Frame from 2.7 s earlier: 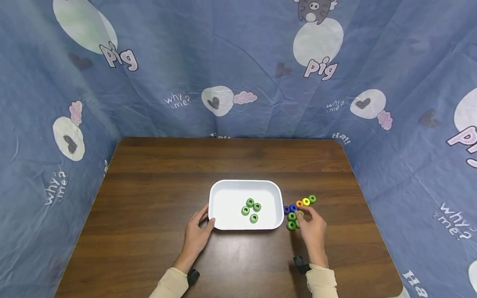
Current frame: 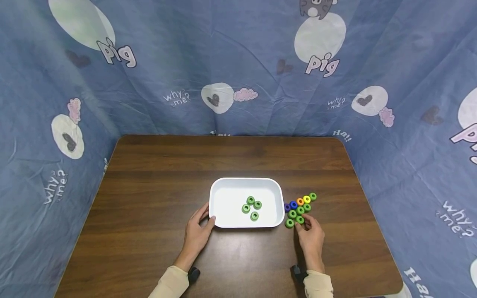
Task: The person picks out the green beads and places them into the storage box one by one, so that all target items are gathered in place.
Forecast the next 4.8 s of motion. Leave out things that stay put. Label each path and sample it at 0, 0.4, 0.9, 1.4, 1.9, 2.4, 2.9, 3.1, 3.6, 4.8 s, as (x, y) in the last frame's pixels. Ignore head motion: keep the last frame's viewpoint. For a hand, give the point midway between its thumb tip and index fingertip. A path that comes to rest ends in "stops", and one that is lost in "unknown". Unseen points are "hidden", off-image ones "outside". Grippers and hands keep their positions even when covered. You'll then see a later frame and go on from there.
green ring bead: (300, 219) (304, 217) (299, 203) (274, 201) (264, 207) (262, 208) stops
right hand: (292, 219) (295, 215) (290, 202) (265, 200) (256, 206) (254, 208) (254, 208) (254, 208) (253, 207) (283, 207)

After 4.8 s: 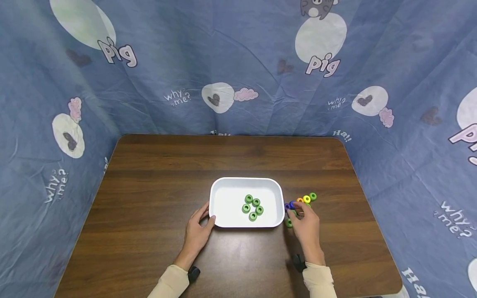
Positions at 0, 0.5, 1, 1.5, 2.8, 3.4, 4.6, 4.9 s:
green ring bead: (288, 223) (288, 223) (289, 222) (289, 222) (295, 207) (273, 195) (261, 202) (261, 203)
right hand: (283, 206) (284, 216) (282, 218) (280, 220) (287, 206) (264, 195) (253, 203) (253, 204)

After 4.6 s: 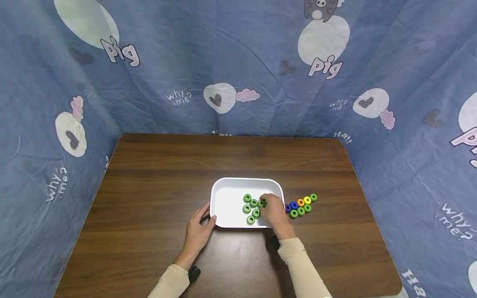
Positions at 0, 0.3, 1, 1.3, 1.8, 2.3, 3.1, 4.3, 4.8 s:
green ring bead: (308, 209) (308, 209) (308, 209) (308, 209) (308, 209) (308, 209) (308, 208) (309, 208) (313, 198)
right hand: (254, 203) (254, 204) (254, 205) (258, 200) (290, 195) (304, 204) (300, 207) (301, 207) (304, 198)

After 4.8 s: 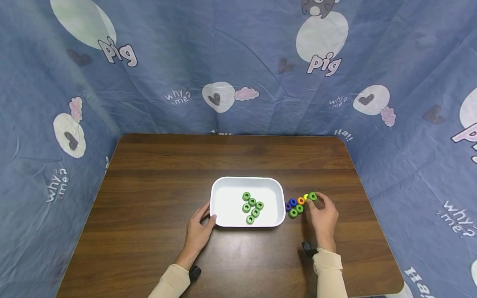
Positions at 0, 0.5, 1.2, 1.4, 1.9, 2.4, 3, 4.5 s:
green ring bead: (313, 196) (296, 187) (264, 192) (261, 194) (259, 195) stops
right hand: (304, 196) (288, 187) (256, 192) (253, 193) (251, 195) (249, 197) (259, 190) (294, 206)

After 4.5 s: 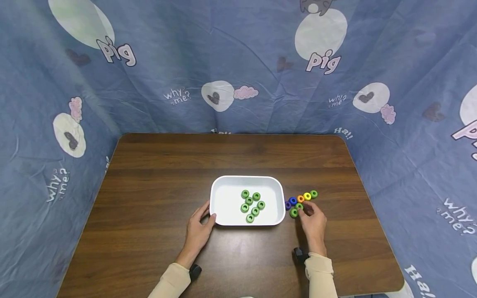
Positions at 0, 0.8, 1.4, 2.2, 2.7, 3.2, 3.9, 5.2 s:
green ring bead: (300, 207) (300, 205) (301, 205) (306, 198) (298, 187) (271, 187) (263, 194) (258, 198)
right hand: (294, 205) (293, 205) (292, 205) (298, 197) (290, 187) (263, 187) (255, 193) (254, 189)

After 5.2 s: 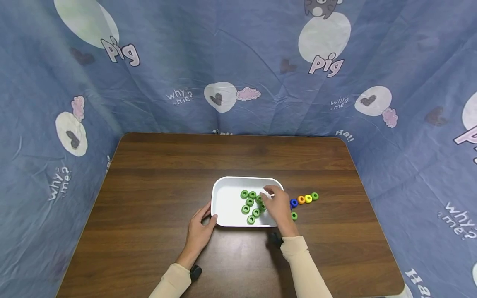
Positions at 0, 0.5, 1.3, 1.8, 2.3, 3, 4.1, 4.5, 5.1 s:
green ring bead: (294, 216) (294, 216) (293, 215) (293, 215) (294, 215) (298, 206) (264, 195) (256, 201) (254, 202)
right hand: (256, 191) (287, 197) (285, 213) (285, 214) (285, 214) (289, 205) (256, 195) (248, 200) (246, 202)

